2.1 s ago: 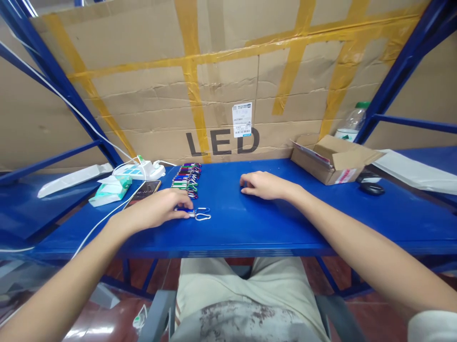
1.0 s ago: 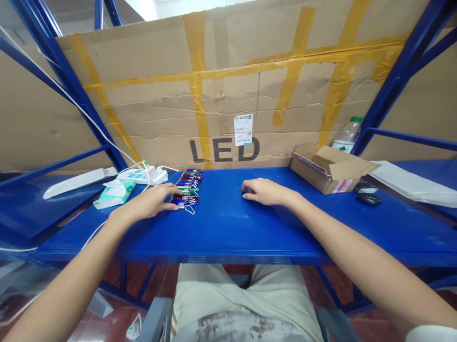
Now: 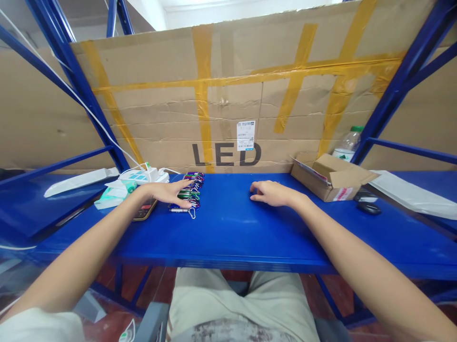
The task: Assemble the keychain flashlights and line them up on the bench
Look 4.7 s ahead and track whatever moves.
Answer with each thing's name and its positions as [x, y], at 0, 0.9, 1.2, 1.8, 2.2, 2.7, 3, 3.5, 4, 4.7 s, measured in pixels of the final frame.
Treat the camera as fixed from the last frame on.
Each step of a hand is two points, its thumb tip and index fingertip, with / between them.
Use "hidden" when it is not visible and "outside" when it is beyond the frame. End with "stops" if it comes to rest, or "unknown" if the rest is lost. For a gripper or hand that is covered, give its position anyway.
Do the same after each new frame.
bunch of multicolored keychain flashlights: [189, 195] [197, 199] [220, 200] [274, 187] [278, 185] [272, 183] stops
bunch of purple and dark keychain flashlights: [193, 178] [193, 178] [193, 178] [193, 178] [193, 178] [196, 177] [196, 177] [197, 177] [197, 177] [216, 185]
left hand: [191, 205]/[194, 183] [199, 191]/[199, 184] [223, 192]/[219, 186] [279, 178]/[270, 173] [280, 173]/[273, 171] [199, 175]/[193, 172] [201, 176]/[195, 171] [202, 175]/[196, 173] [202, 173]/[196, 174] [219, 177]/[213, 180]
right hand: [252, 198]/[251, 194] [259, 175]/[260, 178] [272, 163]/[271, 168] [320, 146]/[313, 146] [311, 152]/[306, 156] [293, 156]/[290, 160] [285, 161]/[282, 165] [282, 163]/[279, 165] [281, 164]/[279, 167] [275, 167]/[274, 172]

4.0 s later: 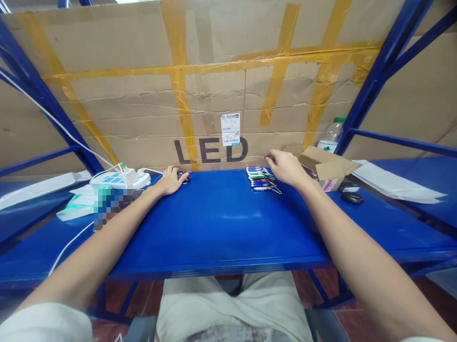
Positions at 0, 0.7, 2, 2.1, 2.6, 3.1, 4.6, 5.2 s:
bunch of purple and dark keychain flashlights: [181, 177] [202, 184] [212, 210] [229, 214] [264, 198] [261, 198] [262, 202] [262, 202]
left hand: [188, 172]/[181, 173] [205, 176]/[199, 178] [184, 163]/[182, 166] [187, 164]/[185, 167] [198, 174]/[193, 173] [203, 181]/[197, 175] [198, 187]/[199, 184] [199, 188]/[199, 185]
right hand: [268, 158]/[266, 161] [262, 162]/[261, 167] [214, 222]/[211, 199] [234, 228]/[227, 202] [265, 210]/[256, 189] [260, 197]/[254, 181] [257, 199]/[264, 194] [269, 212]/[272, 205]

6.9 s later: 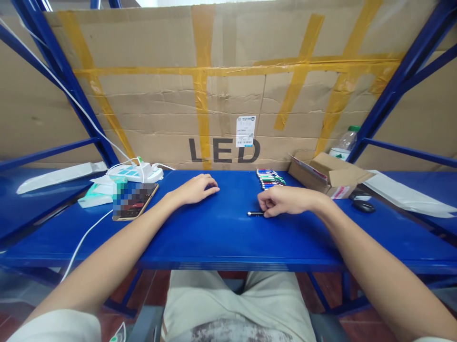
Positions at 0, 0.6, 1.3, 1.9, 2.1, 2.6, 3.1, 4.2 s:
small bunch of dark keychain flashlights: [258, 214] [282, 210] [262, 208] [226, 191] stops
left hand: [220, 188]/[218, 189] [215, 186]/[213, 187] [211, 184]/[209, 185] [218, 187]/[214, 185] [224, 197]/[223, 183] [222, 194]/[223, 189] [222, 195]/[222, 191] [222, 196]/[221, 196]
right hand: [266, 217]/[269, 214] [280, 213]/[278, 200] [262, 216]/[262, 207] [226, 193]/[226, 189] [232, 199]/[229, 188] [237, 196]/[236, 193] [238, 196]/[236, 194] [238, 192]/[238, 194]

